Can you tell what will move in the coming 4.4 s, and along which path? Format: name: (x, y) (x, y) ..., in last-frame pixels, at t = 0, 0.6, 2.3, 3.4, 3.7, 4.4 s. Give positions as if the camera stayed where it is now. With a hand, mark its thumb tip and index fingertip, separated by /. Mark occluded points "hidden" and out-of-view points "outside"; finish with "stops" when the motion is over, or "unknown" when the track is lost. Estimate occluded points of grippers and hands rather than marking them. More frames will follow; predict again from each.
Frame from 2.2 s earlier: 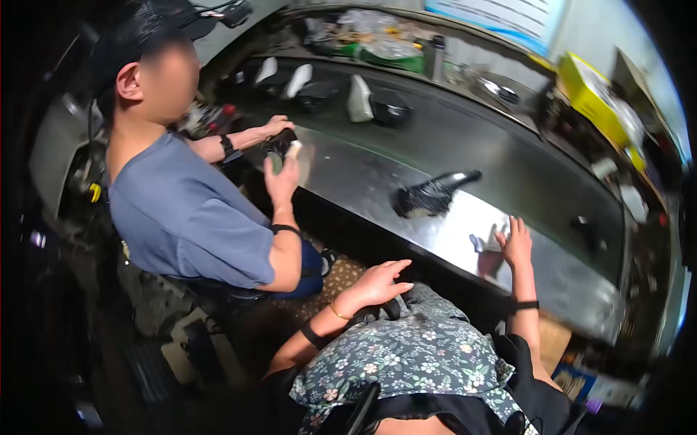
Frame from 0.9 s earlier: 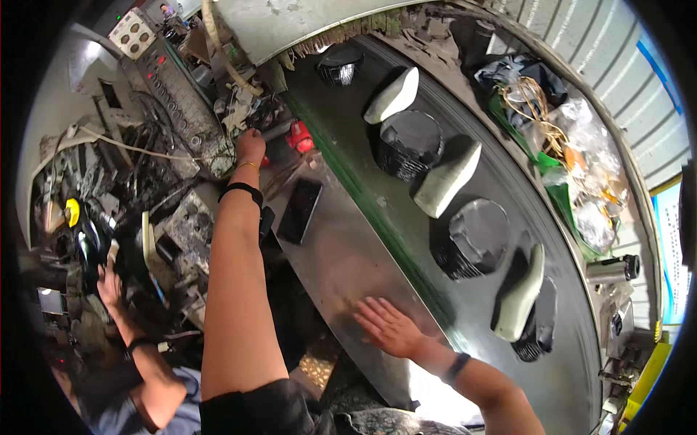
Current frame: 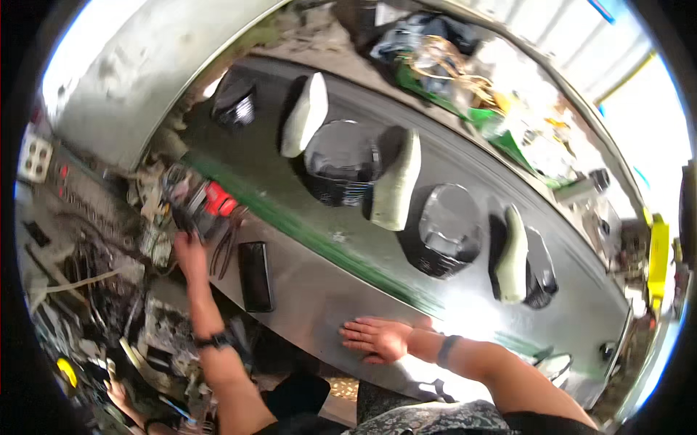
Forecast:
black scissors: (184, 217) (532, 375) outside outside outside outside
white glove with blue cuff edge: (552, 376) (552, 376) outside outside outside outside
left hand: (196, 232)/(193, 231) (510, 393)/(514, 385) outside outside outside outside
right hand: (368, 361)/(347, 341) (521, 397)/(519, 382) outside outside outside outside

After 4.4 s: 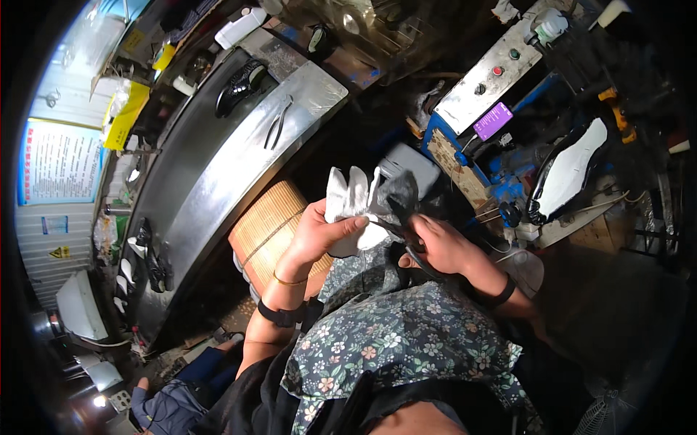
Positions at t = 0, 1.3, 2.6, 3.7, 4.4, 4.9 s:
black scissors: (407, 233) (348, 162) (280, 144) (302, 129) (284, 133) (285, 135)
white glove with blue cuff edge: (362, 209) (316, 116) (245, 121) (278, 104) (262, 126) (259, 125)
left hand: (362, 221)/(362, 210) (319, 134)/(323, 128) (258, 137)/(267, 128) (282, 114)/(287, 112) (268, 116)/(277, 112) (267, 116)/(276, 113)
right hand: (402, 260)/(414, 230) (343, 178)/(353, 167) (270, 158)/(290, 147) (294, 145)/(310, 147) (271, 128)/(285, 145) (275, 134)/(286, 151)

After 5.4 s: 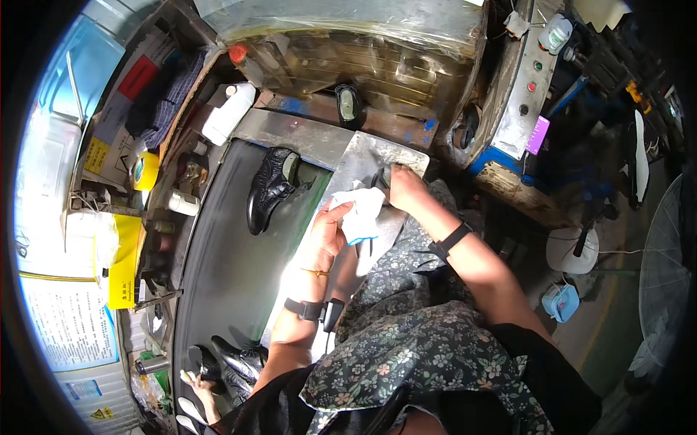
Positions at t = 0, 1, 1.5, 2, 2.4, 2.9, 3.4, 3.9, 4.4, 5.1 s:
white glove with blue cuff edge: (359, 214) (431, 222) (446, 191) (460, 180) (487, 171) (502, 156) (515, 183) (504, 162) (533, 222) (533, 223)
left hand: (354, 206)/(357, 193) (427, 219)/(424, 217) (443, 222)/(441, 217) (458, 215)/(464, 205) (483, 217)/(488, 202) (497, 211)/(511, 195) (471, 216)/(480, 205) (511, 188)/(501, 181) (530, 225)/(537, 218) (488, 235)/(492, 227)
right hand: (387, 190)/(393, 182) (437, 217)/(438, 218) (458, 190)/(446, 184) (476, 171)/(457, 170) (484, 158)/(476, 147) (459, 128)/(456, 104) (492, 106)/(492, 99) (453, 125)/(447, 114) (456, 140)/(448, 135) (521, 122)/(516, 117)

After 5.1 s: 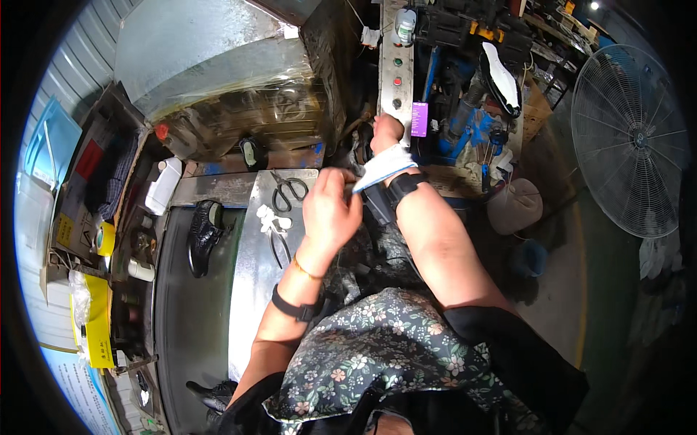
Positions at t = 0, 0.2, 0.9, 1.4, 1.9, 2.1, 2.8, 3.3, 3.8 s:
white glove with blue cuff edge: (386, 166) (381, 165) (363, 182) (368, 188) (366, 170) (372, 177) (381, 185) (378, 191) (383, 195)
left hand: (350, 192)/(347, 182) (351, 180)/(352, 168) (335, 204)/(330, 206) (362, 218)/(360, 213) (343, 189)/(337, 184) (343, 208)/(336, 204) (348, 216)/(351, 201) (350, 213)/(348, 210) (378, 226)/(370, 229)
right hand: (385, 110)/(380, 109) (384, 119)/(380, 117) (376, 137)/(371, 132) (372, 115)/(369, 112) (379, 108)/(375, 107) (385, 114)/(381, 113) (386, 128)/(383, 125) (385, 133)/(384, 129) (363, 131)/(364, 128)

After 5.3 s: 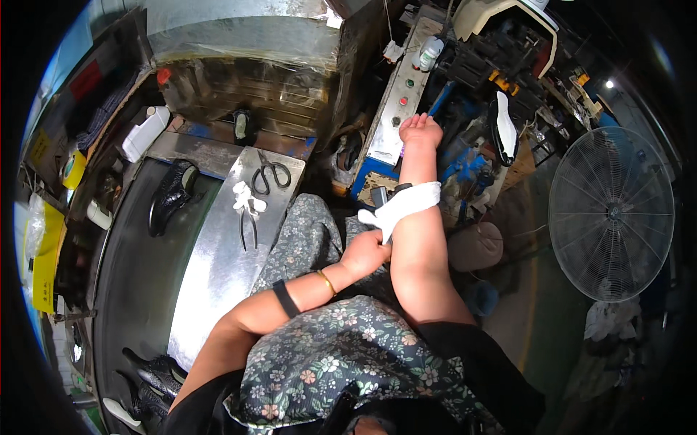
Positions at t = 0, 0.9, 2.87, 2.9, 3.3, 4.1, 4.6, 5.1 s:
white glove with blue cuff edge: (405, 207) (416, 197) (471, 245) (472, 245) (470, 255) (420, 253) (397, 256) (412, 260)
left hand: (388, 245)/(388, 245) (396, 203)/(399, 197) (436, 257)/(441, 253) (435, 252)/(438, 249) (425, 302)/(436, 290) (411, 239)/(436, 240) (398, 245)/(414, 241) (418, 238)/(413, 233)
right hand: (431, 119)/(426, 116) (373, 149)/(373, 149) (453, 129)/(447, 126) (457, 131)/(451, 125) (477, 138)/(473, 126) (451, 59)/(454, 58) (390, 42)/(385, 47) (337, 190)/(339, 190)

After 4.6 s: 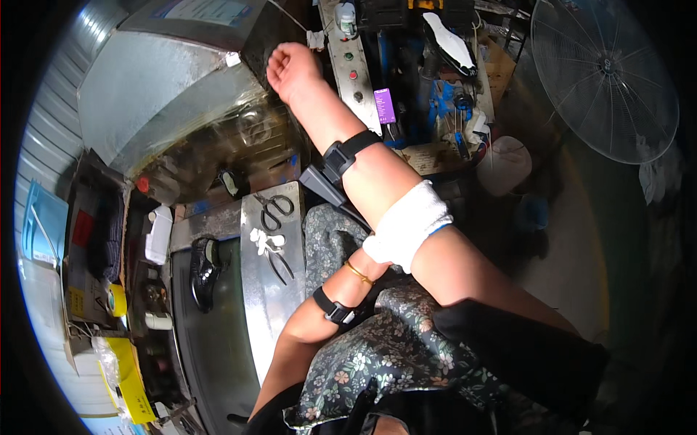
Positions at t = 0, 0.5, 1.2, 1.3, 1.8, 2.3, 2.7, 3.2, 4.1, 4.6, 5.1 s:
white glove with blue cuff edge: (408, 225) (413, 227) (416, 246) (422, 249) (400, 278) (403, 279) (403, 302) (437, 258) (527, 160) (491, 224) hidden
black shoe with white bottom: (449, 43) (449, 43) (449, 43) (449, 43) (449, 43) (449, 43) (449, 43) (449, 43) (439, 31) (318, 142) (335, 262)
left hand: (403, 215)/(418, 202) (407, 204)/(402, 201) (423, 225)/(415, 215) (438, 247)/(432, 233) (420, 261)/(423, 254) (440, 263)/(446, 251) (453, 277)/(454, 275) (429, 246)/(434, 230) (313, 269)/(313, 264) (290, 163)/(323, 145) (293, 304)/(281, 290)
right hand: (284, 44)/(283, 51) (336, 191)/(337, 189) (347, 208)/(348, 207) (350, 210)/(351, 210) (350, 231)/(352, 230) (356, 234)/(358, 232) (343, 217)/(345, 215) (319, 203)/(323, 200) (438, 53)/(454, 30) (361, 164)/(363, 104) (359, 219)/(345, 227)

